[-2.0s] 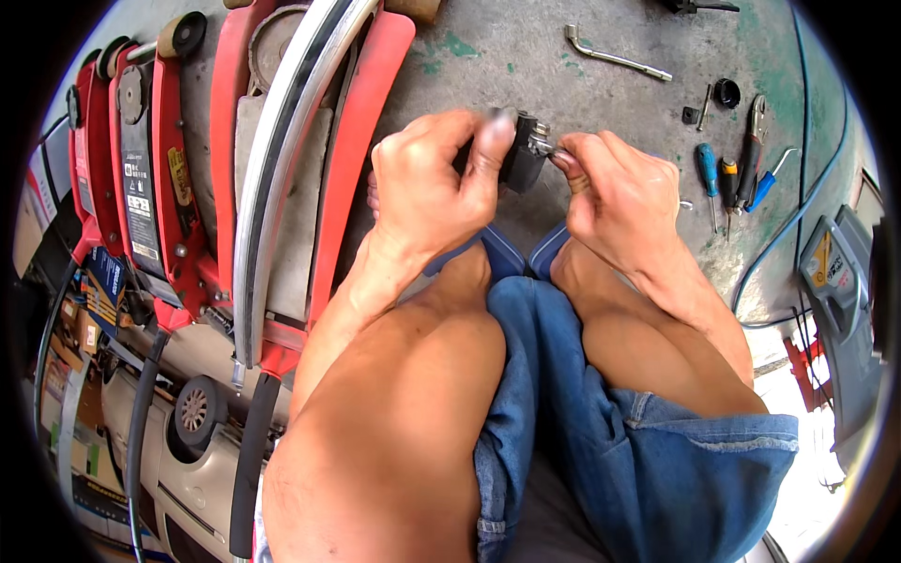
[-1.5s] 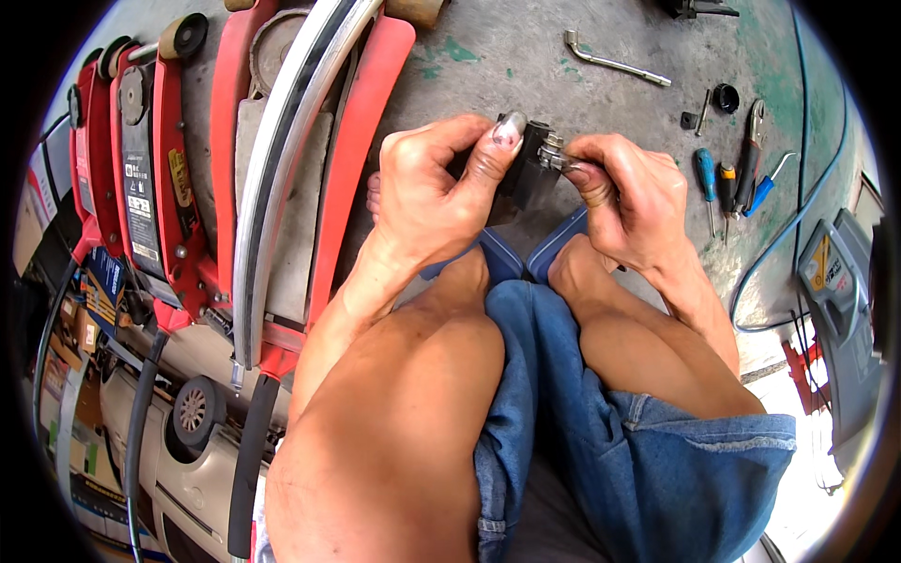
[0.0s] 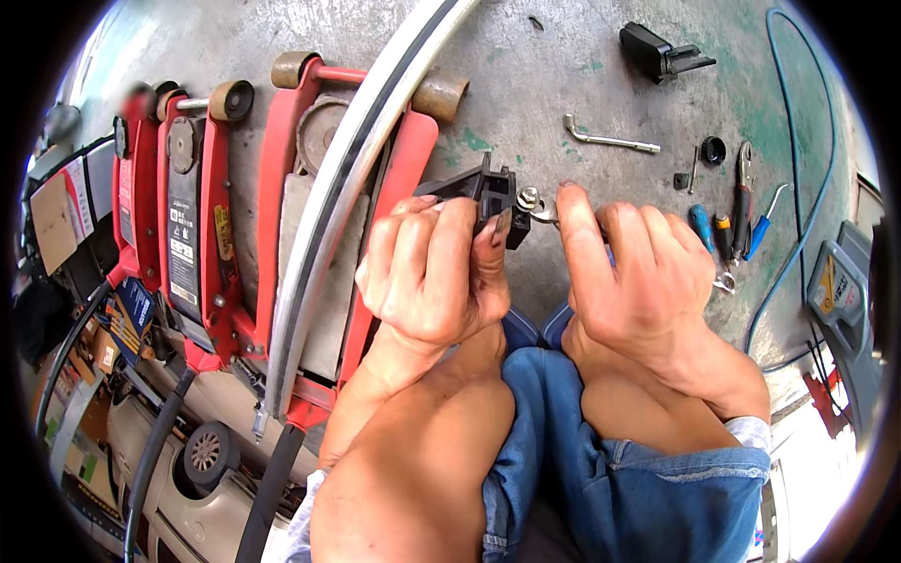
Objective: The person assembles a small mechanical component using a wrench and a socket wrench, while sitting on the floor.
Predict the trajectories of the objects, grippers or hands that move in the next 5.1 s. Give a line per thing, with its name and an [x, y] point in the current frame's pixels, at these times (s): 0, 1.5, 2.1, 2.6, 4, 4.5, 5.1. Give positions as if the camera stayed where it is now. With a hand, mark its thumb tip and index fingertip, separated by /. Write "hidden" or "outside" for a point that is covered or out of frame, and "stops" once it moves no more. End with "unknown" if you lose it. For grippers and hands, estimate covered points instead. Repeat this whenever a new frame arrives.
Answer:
black plastic mounting bracket with bolt: [486, 200] [506, 243] [512, 218] [514, 207] [504, 75] [509, 176] [506, 171]
steel open-end wrench: [626, 246] [567, 241] [566, 200] [619, 224] [633, 120] [587, 148] [611, 134]
small steel nut: [528, 196] [534, 217] [532, 184] [532, 179] hidden [544, 117] [531, 108]
left hand: [494, 213]/[463, 199] [495, 220]/[483, 233] [495, 193]/[481, 209] [501, 189]/[482, 200] [503, 58]/[460, 86] [490, 120]/[473, 131] [478, 111]/[470, 159]
right hand: [582, 235]/[577, 197] [574, 239]/[565, 215] [587, 219]/[574, 196] [597, 217]/[580, 182] [588, 98]/[597, 106] [588, 146]/[587, 130] [607, 148]/[607, 129]

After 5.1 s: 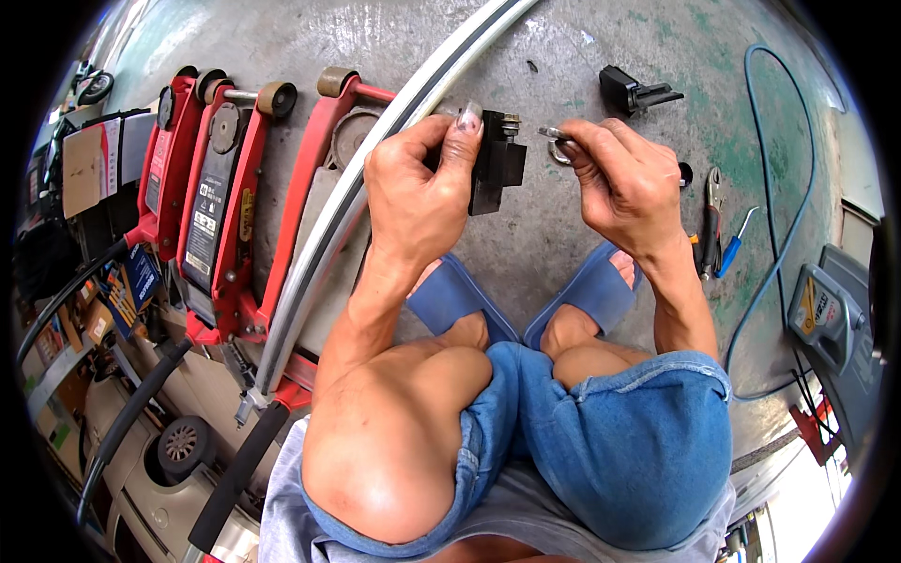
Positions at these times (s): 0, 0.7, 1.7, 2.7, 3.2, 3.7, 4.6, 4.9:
black plastic mounting bracket with bolt: [491, 162] [502, 151] [505, 161] [504, 168] [518, 165] [518, 153] [533, 208] [528, 200]
steel open-end wrench: [566, 138] [602, 177] [597, 177] [561, 157] [616, 178] [614, 195] [522, 164] [588, 147]
small steel nut: [511, 120] [505, 126] [507, 137] [519, 137] [524, 146] hidden hidden [545, 180]
left hand: [475, 119]/[468, 154] [488, 127]/[465, 146] [496, 136]/[473, 150] [495, 133]/[484, 160] [506, 147]/[485, 151] [509, 164]/[489, 172] [526, 180]/[507, 195] [516, 174]/[500, 190]
right hand: [565, 149]/[562, 133] [567, 168]/[555, 151] [557, 172]/[563, 171] [560, 159]/[558, 146] [575, 168]/[552, 137] [558, 180]/[564, 171] [543, 183]/[525, 153] [573, 150]/[570, 131]

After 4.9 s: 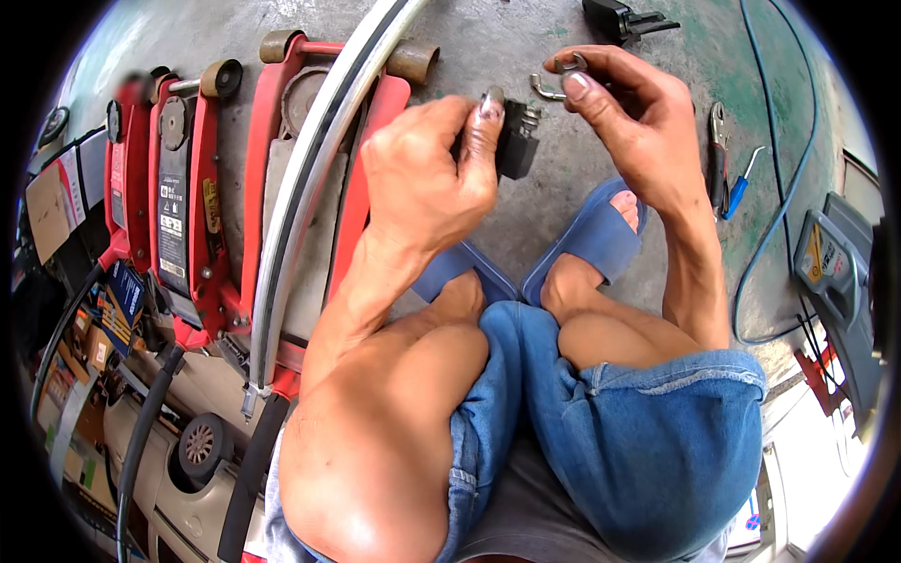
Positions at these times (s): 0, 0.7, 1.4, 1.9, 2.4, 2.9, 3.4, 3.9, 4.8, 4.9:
black plastic mounting bracket with bolt: [511, 141] [514, 146] [511, 146] [505, 149] [504, 151] [507, 154] [497, 149] [491, 142] [481, 137] [476, 136]
steel open-end wrench: [580, 73] [592, 123] [600, 124] [579, 143] [592, 147] [595, 152] [627, 171] [675, 154] [549, 126] [543, 121]
small steel nut: [532, 113] [524, 112] [528, 114] [530, 116] [531, 117] [537, 126] [565, 138] [576, 128] hidden hidden
left hand: [493, 110]/[475, 131] [501, 115]/[478, 127] [499, 113]/[477, 128] [493, 113]/[473, 128] [493, 118]/[473, 131] [498, 122]/[475, 136] [484, 119]/[468, 124] [479, 118]/[462, 120] [466, 104]/[442, 123] [466, 104]/[442, 122]
right hand: [561, 77]/[556, 56] [522, 116]/[534, 106] [539, 122]/[535, 97] [521, 116]/[514, 100] [527, 126]/[519, 112] [536, 135]/[531, 119] [562, 147]/[576, 142] [641, 75]/[628, 81] [579, 160]/[553, 116] [577, 157]/[550, 115]

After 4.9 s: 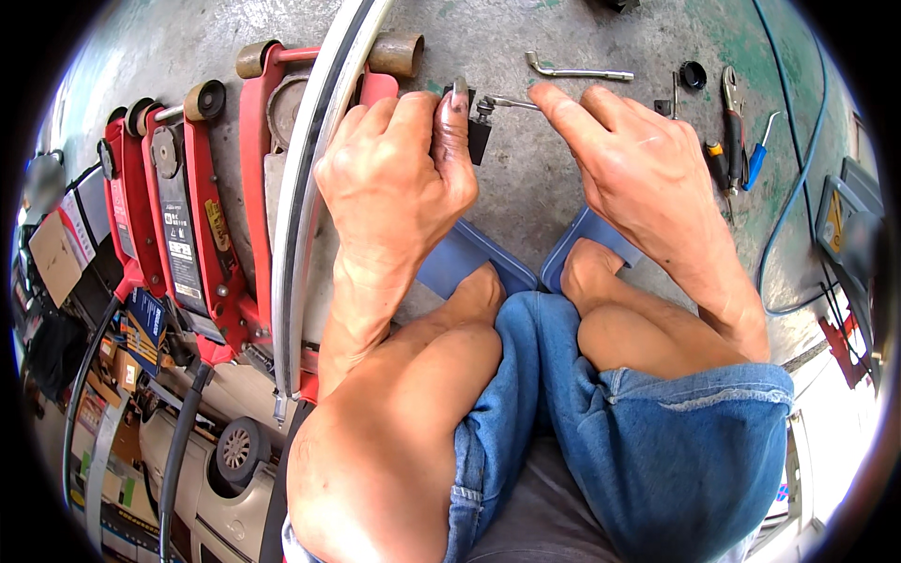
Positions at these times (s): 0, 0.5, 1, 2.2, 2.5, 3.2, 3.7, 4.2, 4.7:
black plastic mounting bracket with bolt: [474, 134] [482, 135] [477, 141] [502, 154] [504, 162] [510, 165] [511, 158] [503, 157] [497, 165]
steel open-end wrench: [546, 108] [542, 115] [544, 119] [592, 115] [586, 118] [588, 125] [604, 116] stops
left hand: [459, 100]/[435, 123] [466, 102]/[438, 128] [456, 110]/[441, 125] [485, 117]/[465, 134] [492, 124]/[469, 139] [497, 132]/[474, 140] [492, 127]/[475, 133] [477, 132]/[463, 129] [474, 117]/[478, 135]
right hand: [587, 145]/[554, 101] [595, 162]/[550, 107] [600, 153]/[540, 104] [516, 112]/[524, 109] [510, 138]/[530, 133] [516, 136]/[533, 128] [529, 138]/[542, 127] [524, 139]/[529, 130] [531, 123]/[530, 130]

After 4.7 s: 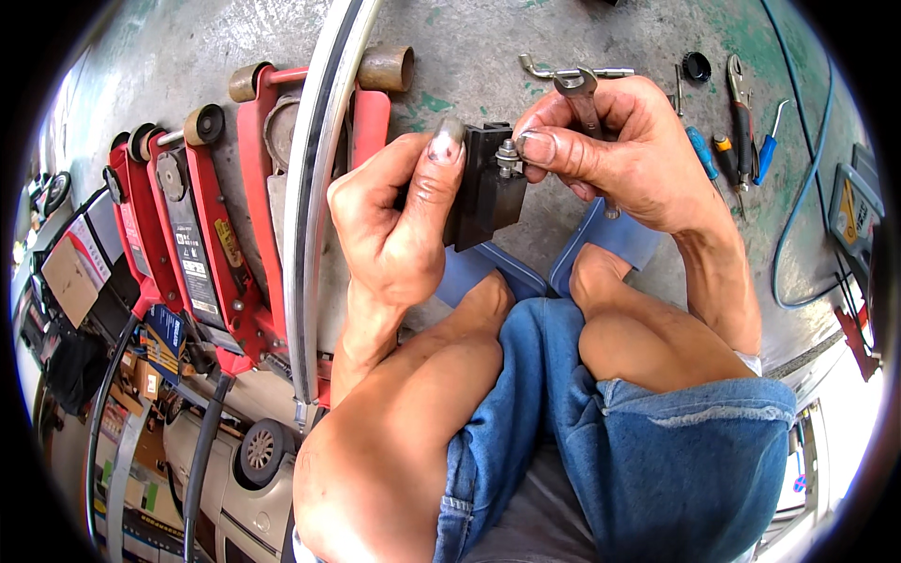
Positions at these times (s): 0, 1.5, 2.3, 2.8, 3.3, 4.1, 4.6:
black plastic mounting bracket with bolt: [484, 189] [480, 186] [479, 168] [483, 174] [479, 179] [491, 193] [517, 175]
steel open-end wrench: [594, 135] [599, 142] [596, 155] [588, 143] [589, 142] [571, 150] [575, 146]
left hand: [455, 142]/[464, 156] [441, 136]/[471, 157] [456, 164]/[440, 150] [456, 153]/[444, 151] [451, 135]/[459, 151] [453, 128]/[493, 144] [437, 145]/[467, 140]
right hand: [515, 145]/[518, 148] [533, 169]/[516, 154] [526, 206]/[512, 165] [521, 190]/[509, 152] [517, 194]/[507, 137] [517, 230]/[485, 114] [543, 155]/[498, 94]

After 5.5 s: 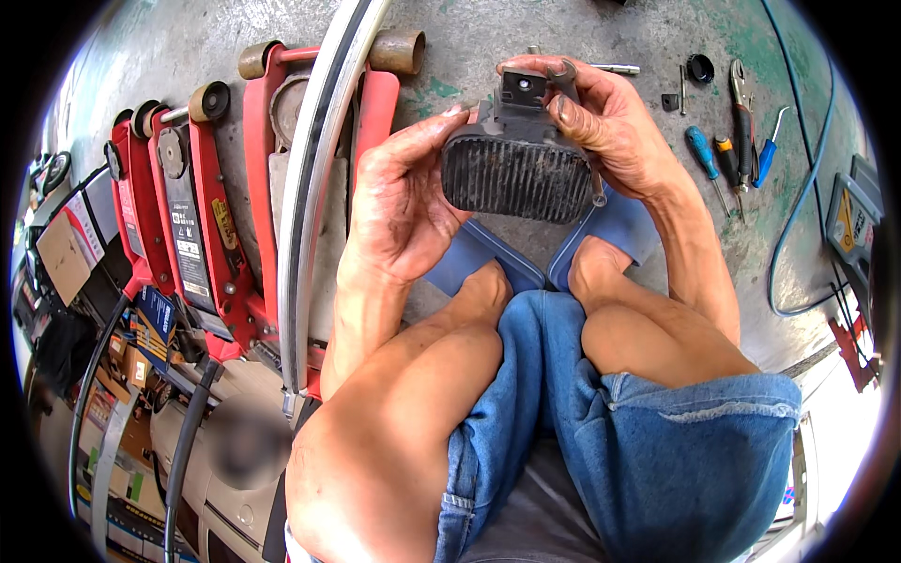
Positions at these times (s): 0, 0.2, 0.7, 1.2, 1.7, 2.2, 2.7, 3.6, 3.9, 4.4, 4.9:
black plastic mounting bracket with bolt: [518, 151] [516, 151] [514, 160] [510, 163] [493, 158] [514, 164] [519, 171] [536, 201] [534, 202] [534, 191] [528, 174]
steel open-end wrench: [580, 127] [590, 123] [600, 84] [589, 113] [584, 106] [577, 134] [615, 161] [612, 184] [578, 171] [606, 156] [613, 168]
left hand: [429, 116]/[467, 111] [447, 110]/[480, 105] [483, 119]/[561, 119] [516, 226]/[563, 159] [553, 173]/[530, 146] [564, 187]/[535, 156] [566, 193]/[532, 148] [549, 249]/[552, 212] [554, 268]/[576, 206] [543, 238]/[537, 197] [526, 209]/[506, 172]
right hand: [543, 108]/[506, 77] [538, 120]/[512, 67] [556, 145]/[518, 85] [544, 138]/[507, 113] [580, 119]/[564, 88] [604, 151]/[567, 113] [591, 168]/[549, 125] [601, 196]/[570, 168] [572, 181]/[551, 160] [607, 165]/[572, 139] [611, 162]/[562, 136]

